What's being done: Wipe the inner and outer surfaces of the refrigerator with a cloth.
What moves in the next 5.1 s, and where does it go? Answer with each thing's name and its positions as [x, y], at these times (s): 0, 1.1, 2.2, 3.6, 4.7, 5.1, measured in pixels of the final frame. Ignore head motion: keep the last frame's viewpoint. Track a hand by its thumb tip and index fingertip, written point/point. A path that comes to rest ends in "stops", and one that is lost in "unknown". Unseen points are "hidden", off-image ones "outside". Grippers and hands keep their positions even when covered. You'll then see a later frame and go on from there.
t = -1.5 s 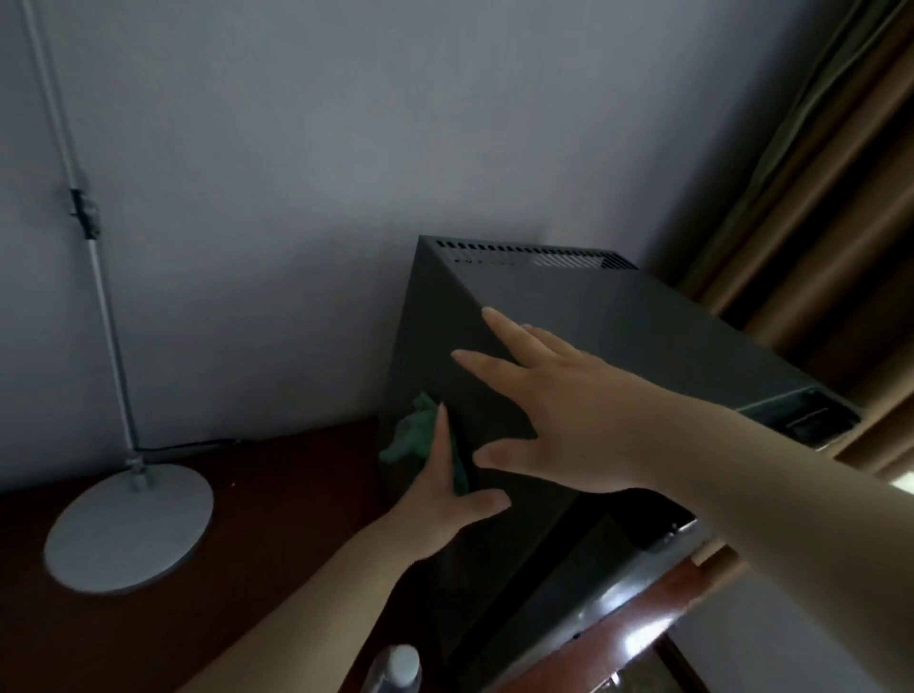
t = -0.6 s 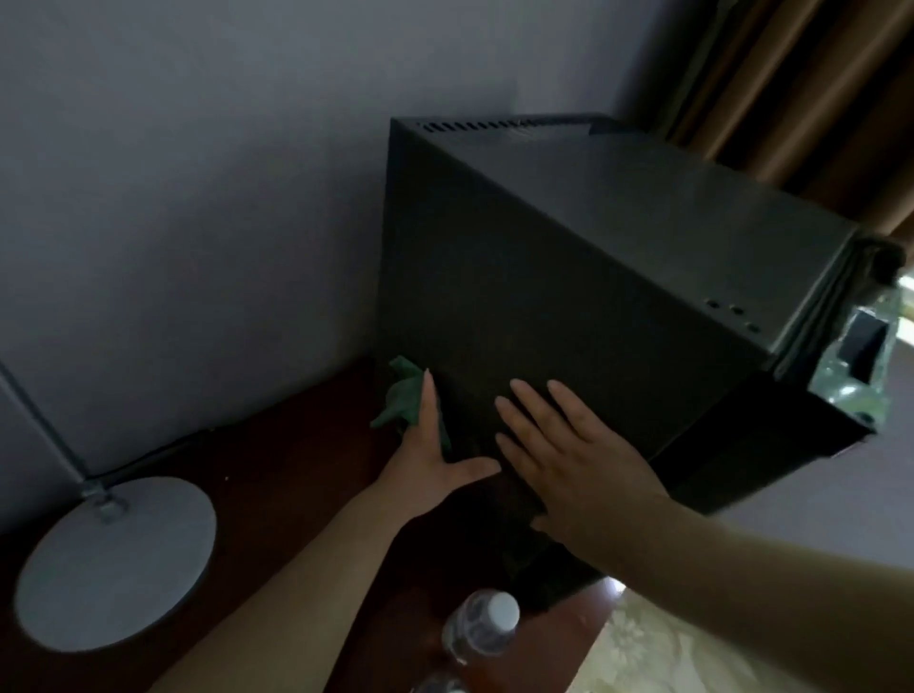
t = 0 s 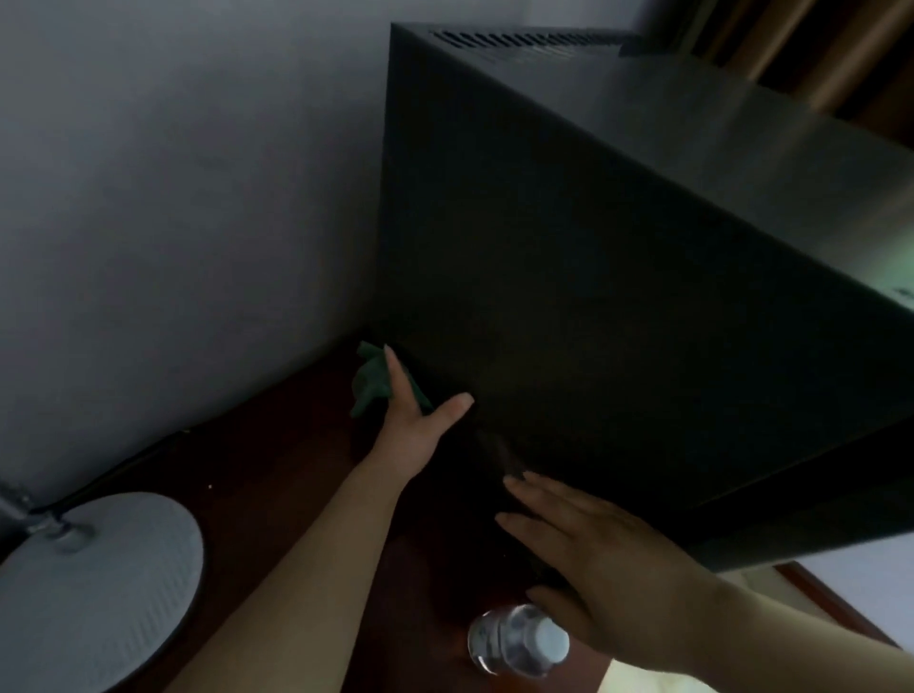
green cleaning cloth: [378, 380] [586, 493] [546, 429] [517, 487] [514, 528] [535, 563]
left hand: [476, 394]/[390, 341] [675, 598]/[597, 437] [554, 551]/[611, 469] [524, 516]/[534, 490] [534, 544]/[537, 540] [548, 573]/[550, 565]
right hand: [531, 615]/[502, 532] outside/[753, 569] [711, 582]/outside [664, 562]/[853, 504] [623, 593]/[749, 530] [630, 613]/[718, 536]

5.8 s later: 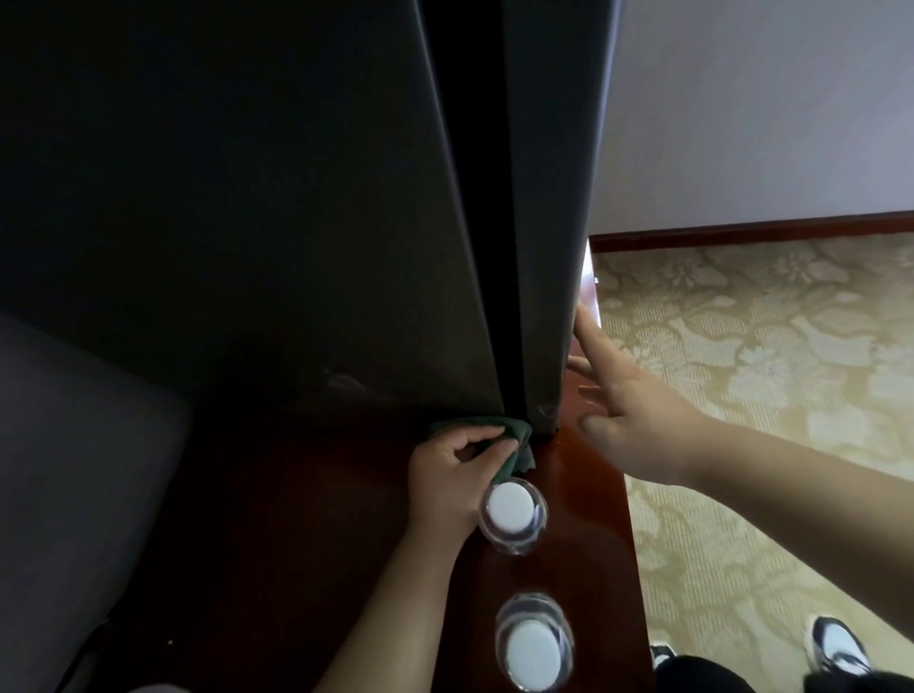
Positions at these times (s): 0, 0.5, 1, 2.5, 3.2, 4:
green cleaning cloth: [497, 442] [518, 435] [528, 442] [436, 428] [374, 406] [331, 403]
left hand: [512, 445]/[507, 430] [526, 437]/[522, 419] [504, 432]/[530, 412] [442, 428]/[422, 408] [375, 395]/[345, 388] [332, 377]/[307, 369]
right hand: [586, 414]/[567, 286] [563, 435]/[566, 313] [541, 428]/[560, 314] [497, 412]/[556, 291] [448, 388]/[574, 205] [386, 525]/[263, 374]

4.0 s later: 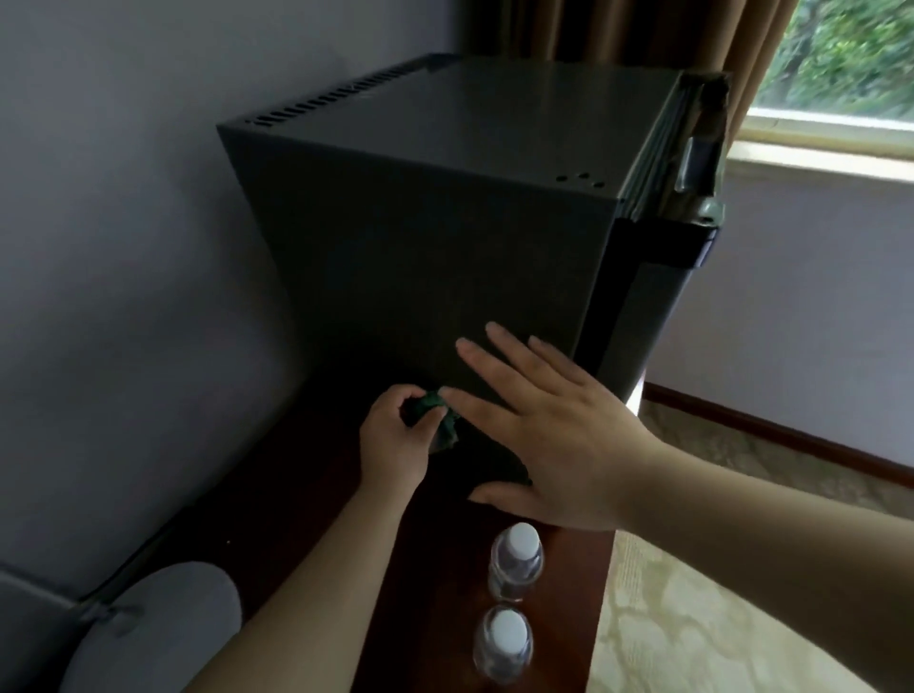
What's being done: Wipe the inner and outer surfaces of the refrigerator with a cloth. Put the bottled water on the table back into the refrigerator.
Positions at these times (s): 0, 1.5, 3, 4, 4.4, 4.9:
green cleaning cloth: [434, 420] [382, 422] [501, 502] [366, 523] stops
mini fridge door: [664, 279] [664, 279] [664, 279] [664, 279] [664, 279] [743, 286]
left hand: [442, 404]/[429, 393] [389, 411]/[378, 413] [500, 489]/[490, 485] [438, 450]/[402, 388] [670, 285]/[621, 170] [748, 263]/[707, 160]
right hand: [476, 488]/[449, 387] [451, 434]/[392, 380] [478, 445]/[425, 412] [560, 486]/[482, 403] [739, 277]/[701, 119] [808, 261]/[766, 108]

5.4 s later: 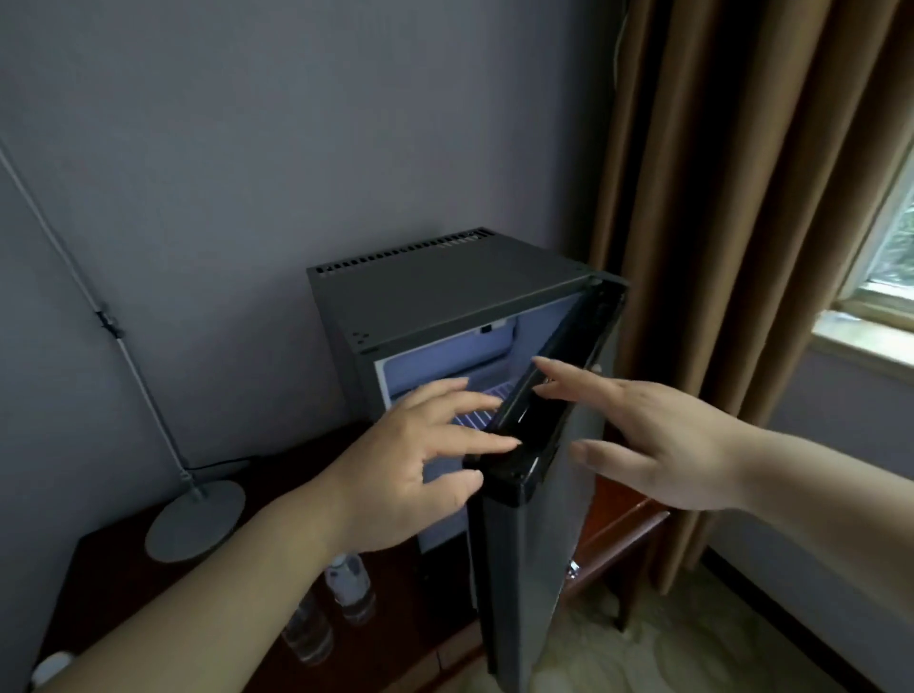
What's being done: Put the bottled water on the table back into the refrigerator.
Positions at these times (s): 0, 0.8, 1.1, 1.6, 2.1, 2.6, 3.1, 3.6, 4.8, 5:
mini fridge door: [550, 479] [754, 450] stops
clear water bottle with white cap: [348, 584] [348, 584] [348, 584] [348, 584] [350, 580] [496, 532] [704, 544] [704, 532] [709, 502] [709, 502]
left hand: [479, 468]/[521, 432] [751, 483]/[761, 421] [514, 497]/[513, 446] [316, 557]/[309, 499] [283, 574]/[282, 517] [477, 568]/[486, 500] [668, 554]/[679, 508] [663, 547]/[685, 508] [634, 543]/[626, 503] [559, 556]/[541, 514]
right hand: [570, 447]/[537, 349] [849, 517]/[867, 396] [613, 528]/[604, 431] [373, 570]/[360, 498] [343, 568]/[340, 558] [520, 528]/[518, 511] [759, 574]/[760, 558] [749, 601]/[758, 564] [707, 567]/[705, 511] [640, 566]/[625, 506]

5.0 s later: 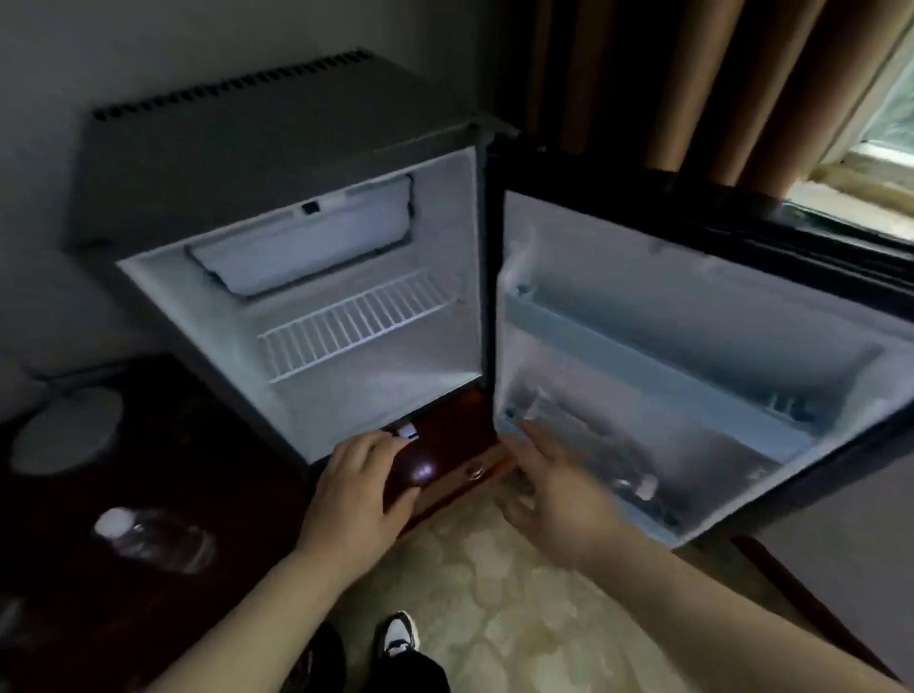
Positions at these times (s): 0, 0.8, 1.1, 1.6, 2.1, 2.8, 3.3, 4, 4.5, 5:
clear water bottle with white cap: [160, 540] [160, 540] [160, 540] [121, 565] [148, 469] [343, 305] [307, 294] [289, 287] stops
left hand: [415, 487]/[401, 440] [1, 666]/outside outside [11, 597]/outside [134, 508]/[125, 435] [335, 330]/[319, 288] [287, 325]/[276, 275] [306, 377]/[282, 333] [90, 585]/[43, 552] outside
right hand: [502, 497]/[500, 429] [93, 580]/[64, 521] [94, 569]/[73, 526] [103, 537]/[103, 548] [156, 446]/[149, 434] [354, 306]/[358, 275] [331, 304]/[331, 276] [332, 347]/[331, 303] [175, 541]/[145, 493] outside

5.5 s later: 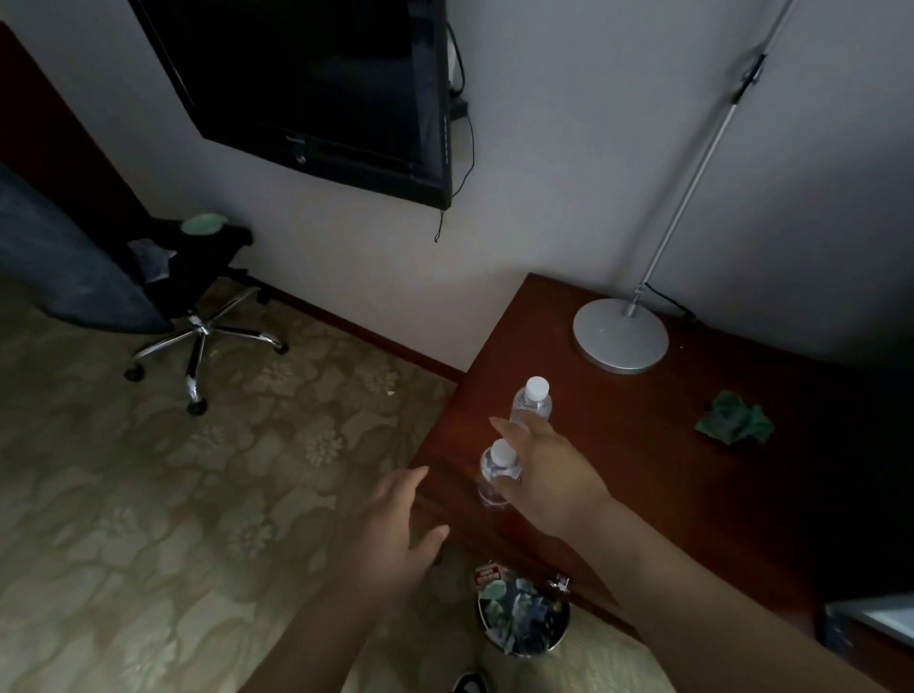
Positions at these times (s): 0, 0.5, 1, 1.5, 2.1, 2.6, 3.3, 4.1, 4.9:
clear water bottle with white cap: [497, 476] [529, 488] outside outside outside outside stops
clear water bottle with white cap: [531, 406] [531, 406] [531, 406] [531, 406] [531, 406] [531, 406] [531, 406] [560, 434] outside
left hand: [444, 519]/[425, 459] [510, 525]/[490, 443] outside outside outside outside [855, 543]/[856, 477] [566, 421]/[562, 410] outside
right hand: [499, 475]/[494, 415] [556, 477]/[559, 477] outside outside outside outside outside [660, 502]/[683, 437] outside

